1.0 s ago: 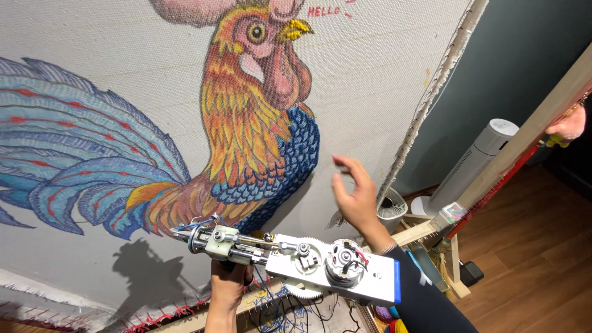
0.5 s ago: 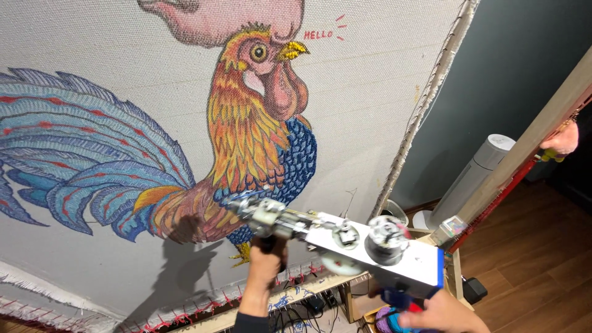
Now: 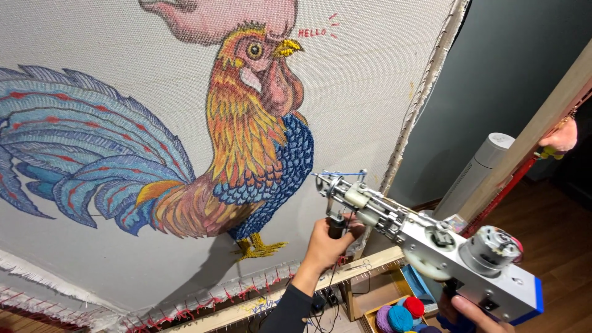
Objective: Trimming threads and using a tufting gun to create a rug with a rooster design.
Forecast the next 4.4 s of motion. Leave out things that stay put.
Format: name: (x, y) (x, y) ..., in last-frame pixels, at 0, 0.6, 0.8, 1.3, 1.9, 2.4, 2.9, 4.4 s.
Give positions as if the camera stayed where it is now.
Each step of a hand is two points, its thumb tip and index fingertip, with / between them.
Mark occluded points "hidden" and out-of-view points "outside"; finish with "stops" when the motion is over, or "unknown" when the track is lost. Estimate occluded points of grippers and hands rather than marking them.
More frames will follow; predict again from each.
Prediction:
silver tufting gun with blue handle: (433, 248) (437, 243) (433, 242) (417, 230) (403, 219) (395, 217) (393, 215) (360, 217)
left hand: (359, 230)/(360, 224) (371, 231)/(363, 226) (366, 231)/(363, 224) (350, 219)/(348, 225) (342, 219)/(334, 225) (339, 218)/(330, 224) (338, 217)/(330, 223) (321, 201)/(323, 201)
right hand: (453, 313)/(458, 294) (457, 320)/(463, 296) (455, 295)/(451, 275) (434, 278)/(427, 264) (418, 267)/(414, 259) (409, 261)/(409, 256) (404, 257)/(405, 253) (359, 273)/(360, 267)

